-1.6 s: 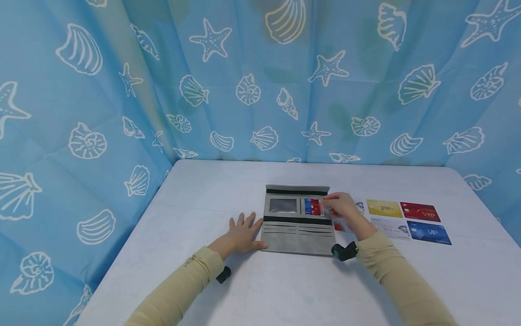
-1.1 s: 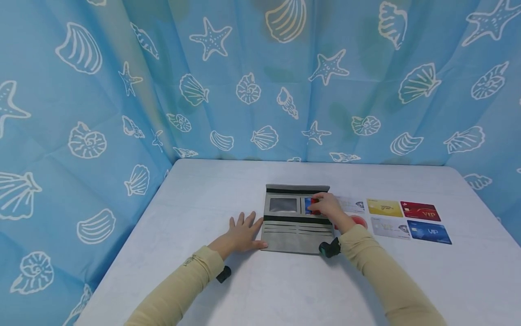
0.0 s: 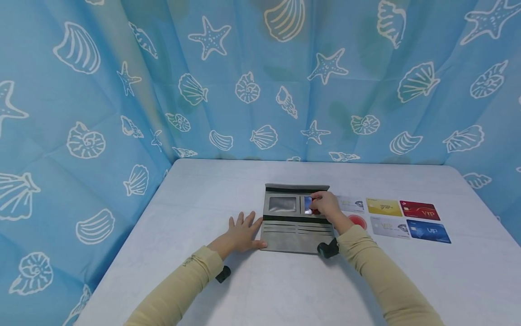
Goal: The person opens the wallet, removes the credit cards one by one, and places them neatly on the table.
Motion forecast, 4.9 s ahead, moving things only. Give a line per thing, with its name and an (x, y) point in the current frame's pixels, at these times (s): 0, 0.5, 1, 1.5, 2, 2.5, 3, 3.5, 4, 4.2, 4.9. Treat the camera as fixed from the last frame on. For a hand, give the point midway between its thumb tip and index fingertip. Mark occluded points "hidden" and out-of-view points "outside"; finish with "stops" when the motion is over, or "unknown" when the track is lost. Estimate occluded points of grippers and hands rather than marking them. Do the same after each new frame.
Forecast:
blue VIP card: (309, 205) (309, 205) (311, 205) (315, 205) (321, 207) (334, 210) (343, 216) (351, 224) (355, 232) (357, 236) (355, 242)
right hand: (312, 200) (313, 199) (316, 199) (322, 199) (333, 200) (349, 202) (356, 209) (364, 217) (370, 224) (371, 227) (370, 235)

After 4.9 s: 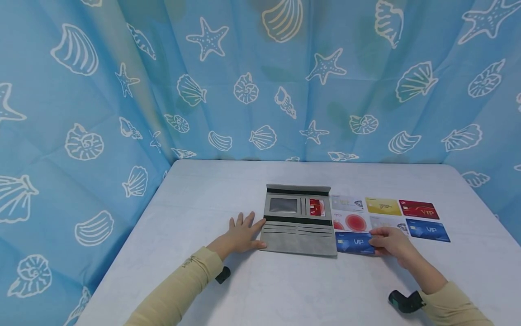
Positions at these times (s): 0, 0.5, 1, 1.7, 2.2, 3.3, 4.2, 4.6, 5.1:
blue VIP card: (355, 242) (357, 244) (355, 244) (355, 245) (344, 238) stops
right hand: (369, 234) (372, 237) (370, 239) (371, 237) (371, 233) (342, 207) (321, 199) (315, 200) (314, 202)

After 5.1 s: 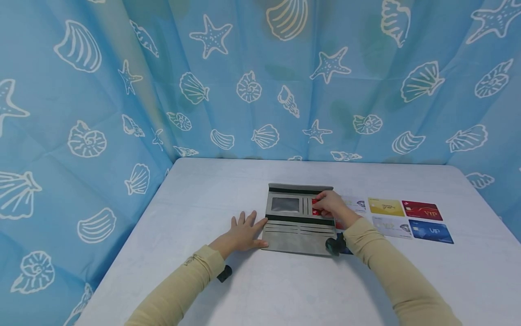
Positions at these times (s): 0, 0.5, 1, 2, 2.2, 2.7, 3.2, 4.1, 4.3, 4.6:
red VIP card: (316, 207) (316, 206) (317, 207) (320, 207) (321, 207) (325, 207) (330, 207) (352, 215) (358, 218) (365, 222)
right hand: (316, 201) (316, 199) (317, 201) (322, 200) (326, 199) (335, 199) (344, 200) (365, 208) (370, 210) (377, 214)

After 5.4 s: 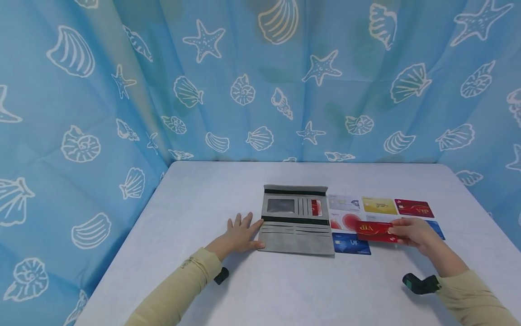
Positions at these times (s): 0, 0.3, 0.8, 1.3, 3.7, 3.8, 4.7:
red VIP card: (379, 232) (384, 238) (390, 244) (393, 247) stops
right hand: (390, 223) (396, 227) (401, 233) (404, 236) unknown

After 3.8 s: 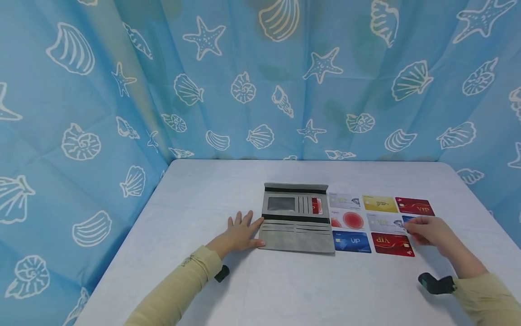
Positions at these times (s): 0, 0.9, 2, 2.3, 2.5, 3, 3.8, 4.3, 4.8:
right hand: (404, 223) (366, 202) (326, 197) (320, 198) (318, 200) (317, 201) (317, 201) (320, 200) (329, 198)

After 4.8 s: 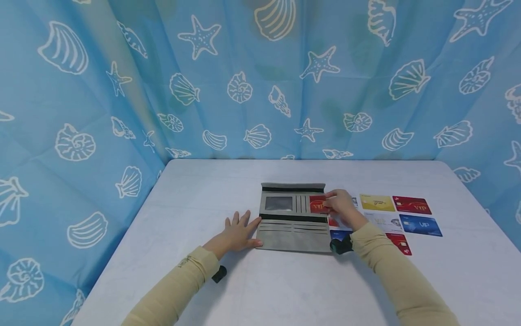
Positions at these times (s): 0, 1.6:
red VIP card: (320, 205) (350, 206)
right hand: (326, 198) (364, 199)

